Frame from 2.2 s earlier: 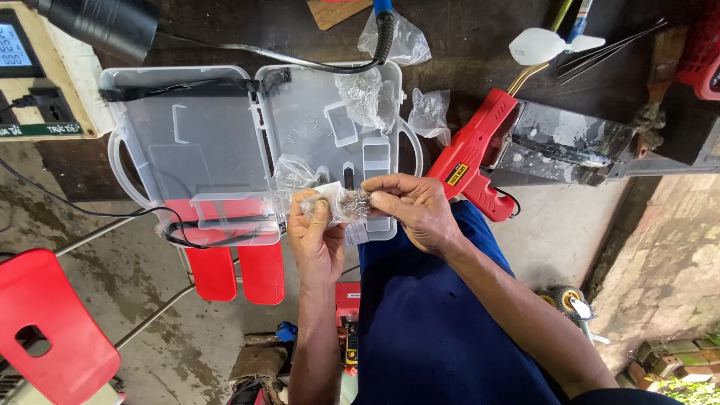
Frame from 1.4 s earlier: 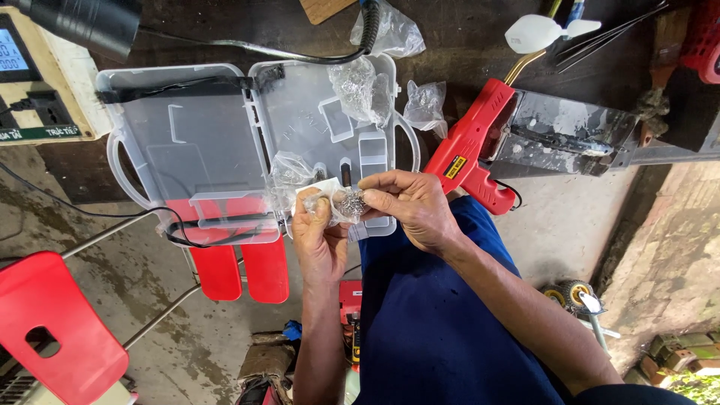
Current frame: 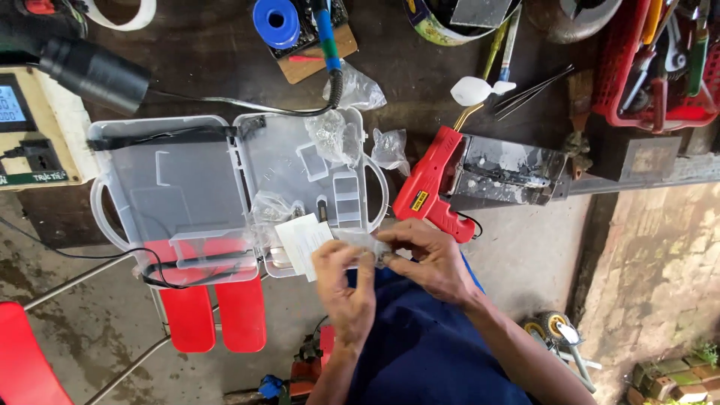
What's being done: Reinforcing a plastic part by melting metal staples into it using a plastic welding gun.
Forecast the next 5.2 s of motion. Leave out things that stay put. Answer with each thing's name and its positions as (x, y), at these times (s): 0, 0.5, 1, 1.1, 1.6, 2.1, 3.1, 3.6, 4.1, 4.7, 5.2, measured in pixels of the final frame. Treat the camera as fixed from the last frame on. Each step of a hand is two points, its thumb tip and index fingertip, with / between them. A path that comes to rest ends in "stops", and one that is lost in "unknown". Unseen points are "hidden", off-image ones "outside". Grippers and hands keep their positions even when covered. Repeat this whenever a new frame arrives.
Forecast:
small clear bag of staples: (362, 245) (418, 195) (415, 190) (408, 194) (393, 187) (423, 99) (409, 121) stops
crumpled clear plastic bag: (389, 150) (389, 150) (389, 150) (389, 150) (389, 150) (401, 100) (404, 92) stops
white instruction sheets: (305, 242) (305, 242) (305, 242) (305, 242) (305, 242) (306, 249) (197, 217) stops
left hand: (369, 257)/(367, 252) (419, 216)/(417, 221) (403, 207)/(398, 210) (414, 216)/(408, 221) (379, 226)/(381, 226) (303, 249)/(286, 259) (214, 248)/(198, 249) (271, 215)/(260, 207) (258, 177)/(258, 167) (304, 228)/(314, 226) (352, 262)/(351, 261)
right hand: (384, 260)/(376, 237) (427, 218)/(437, 209) (431, 212)/(438, 206) (431, 204)/(435, 198) (403, 192)/(416, 192) (414, 125)/(421, 128) (402, 167)/(396, 158) (387, 170)/(388, 174) (305, 198)/(301, 197) (317, 235)/(311, 223) (359, 267)/(357, 247)

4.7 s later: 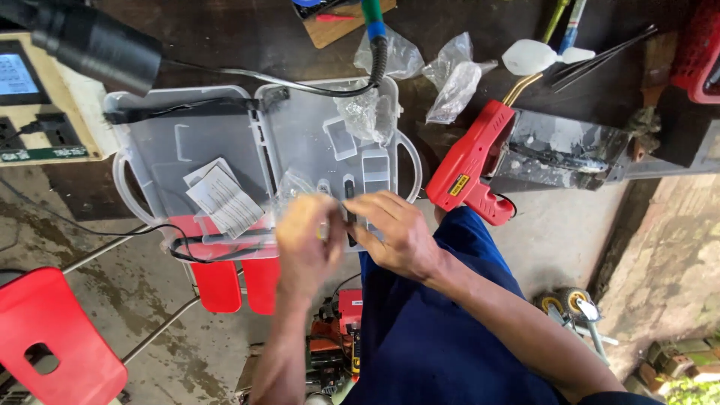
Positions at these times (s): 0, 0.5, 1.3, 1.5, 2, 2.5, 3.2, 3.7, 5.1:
small metal staple: hidden (387, 249) (404, 257) (405, 255) (410, 258) (415, 251) (409, 265) (406, 265) (445, 251)
left hand: (333, 212)/(344, 211) (382, 249)/(382, 247) (402, 264)/(401, 260) (404, 265)/(402, 259) (408, 265)/(407, 263) (417, 261)/(414, 252) (405, 271)/(408, 265) (403, 274)/(409, 270) (439, 249)/(442, 247)
right hand: (347, 221)/(342, 209) (390, 255)/(389, 234) (407, 257)/(408, 261) (412, 254)/(412, 259) (418, 259)/(416, 268) (414, 254)/(415, 266) (410, 265)/(418, 277) (401, 268)/(408, 273) (443, 258)/(444, 266)

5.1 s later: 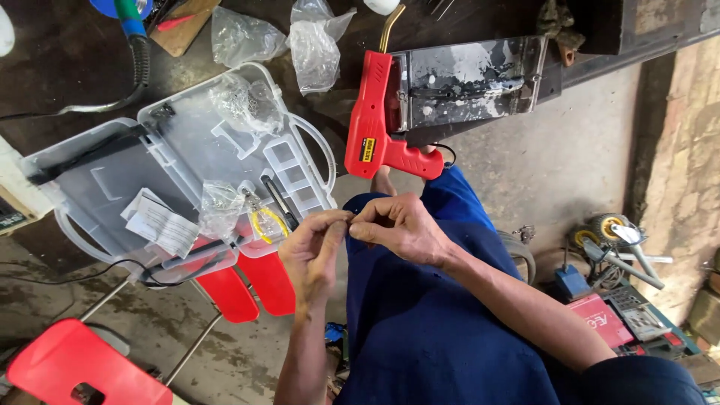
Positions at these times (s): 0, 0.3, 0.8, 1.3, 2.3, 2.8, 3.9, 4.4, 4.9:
red plastic welding gun: (371, 121) (371, 121) (383, 147) (496, 204) (487, 269) (491, 276) (471, 271) (490, 255) (528, 182)
small metal staple: (350, 222) (337, 218) (324, 214) (342, 199) (360, 231) (367, 245) (357, 247) (393, 188) (438, 120)
left hand: (342, 221)/(347, 218) (321, 215)/(325, 214) (314, 213)/(314, 207) (324, 196)/(327, 195) (354, 232)/(357, 225) (363, 241)/(365, 236) (365, 253)/(379, 242) (398, 196)/(402, 175) (419, 163)/(386, 154)
right hand: (349, 229)/(353, 236) (389, 173)/(397, 162) (411, 190)/(407, 148) (482, 252)/(466, 245) (487, 273)/(478, 258) (489, 274)/(468, 257) (443, 239)/(435, 234) (496, 245)/(483, 226) (536, 182)/(529, 161)

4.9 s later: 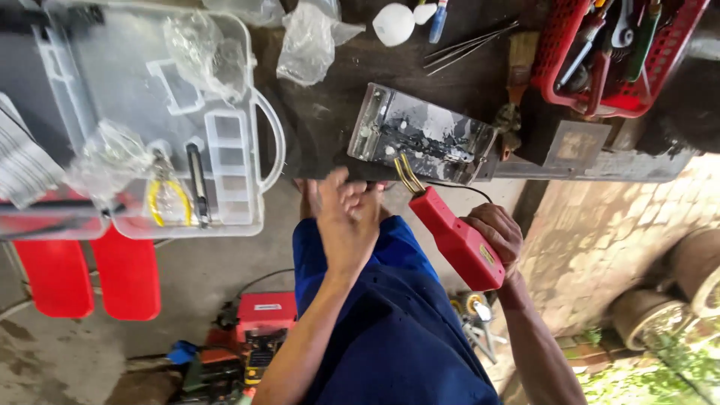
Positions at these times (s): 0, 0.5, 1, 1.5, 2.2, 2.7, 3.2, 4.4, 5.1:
red plastic welding gun: (459, 241) (488, 240) (438, 264) (425, 273) (375, 258) (383, 255) (390, 260) (389, 271) (385, 243)
paint-spattered trowel with black plastic handle: (423, 136) (418, 140) (379, 164) (352, 186) (345, 189) (353, 186) (357, 185) (369, 188) (354, 197)
small metal staple: (398, 158) (417, 157) (353, 195) (339, 196) (303, 170) (313, 170) (313, 172) (297, 188) (293, 170)
left hand: (372, 190)/(342, 170) (379, 159)/(345, 158) (336, 185)/(306, 173) (324, 159)/(307, 148) (323, 143)/(316, 143) (331, 157)/(311, 135) (322, 160)/(325, 138) (336, 190)/(342, 192) (324, 178)/(331, 156)
right hand: (464, 243)/(462, 223) (462, 241)/(477, 218) (443, 261)/(440, 250) (423, 290)/(419, 253) (366, 283)/(374, 243) (381, 283)/(385, 247) (385, 284)/(389, 250) (376, 286)/(383, 253) (362, 264)/(366, 240)

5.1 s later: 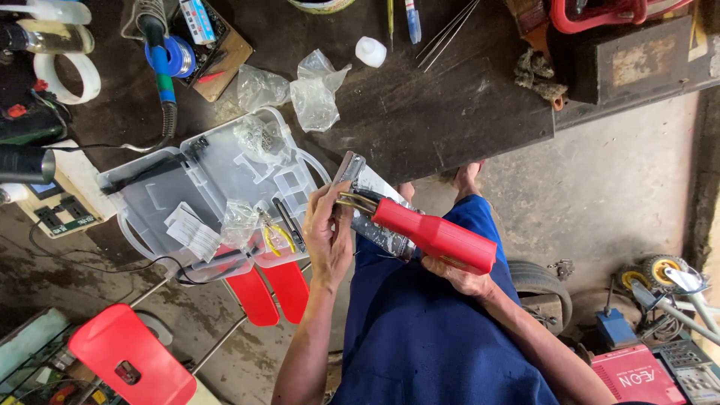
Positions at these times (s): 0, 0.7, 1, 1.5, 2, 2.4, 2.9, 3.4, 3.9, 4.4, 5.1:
red plastic welding gun: (436, 236) (440, 232) (438, 236) (452, 229) (457, 207) (462, 202) (480, 175) (514, 184) (489, 195) (449, 205) (468, 191)
paint-spattered trowel with black plastic handle: (377, 208) (376, 206) (377, 199) (372, 198) (375, 197) (374, 195) (370, 194) (408, 155) (427, 148) stops
small metal staple: (339, 197) (340, 191) (340, 192) (343, 185) (343, 179) hidden hidden hidden hidden hidden hidden
left hand: (345, 202)/(347, 182) (340, 192)/(348, 175) (341, 190)/(345, 170) (344, 182)/(350, 164) (346, 179)/(349, 162) (351, 178)/(349, 157) (336, 162)/(336, 147) (353, 147)/(350, 141) (372, 176)/(368, 156) (333, 194)/(336, 191) (224, 206)/(224, 194)
right hand: (418, 260)/(419, 237) (421, 264)/(423, 251) (419, 256)/(422, 248) (440, 261)/(437, 264) (438, 243)/(441, 254) (446, 229)/(446, 239) (465, 199)/(455, 203) (505, 212)/(476, 200) (484, 224)/(466, 219) (451, 234)/(432, 224) (472, 224)/(454, 212)

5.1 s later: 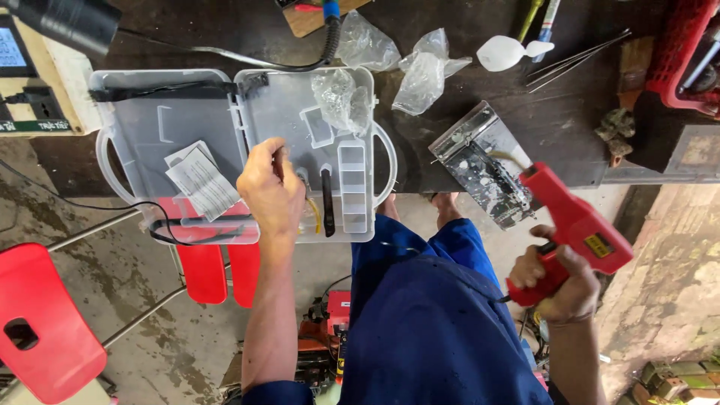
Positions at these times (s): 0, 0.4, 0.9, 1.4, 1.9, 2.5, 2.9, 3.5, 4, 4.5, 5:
red plastic welding gun: (578, 220) (611, 195) (594, 173) (595, 160) stops
clear bag of metal staples: (341, 101) (341, 101) (341, 101) (341, 101) (347, 104) (350, 101) (347, 106) (356, 102) (363, 121) (365, 124) (353, 119)
left hand: (278, 161)/(285, 148) (266, 158)/(267, 155) (289, 131)/(285, 122) (357, 114)/(326, 85) (320, 125)/(342, 107) (354, 104)/(351, 111) (346, 110)/(346, 116) (347, 97)/(352, 95) (357, 115)/(362, 112) (355, 117)/(347, 126) (351, 120)/(347, 139)
right hand: (559, 252)/(533, 235) (597, 222)/(576, 218) (583, 190)/(569, 197) (572, 171)/(574, 219) (566, 172)/(582, 218) (565, 171)/(578, 214) (564, 172)/(577, 214) (568, 177)/(572, 203) (565, 178)/(583, 216) (580, 181)/(592, 202) (363, 170)/(363, 157)

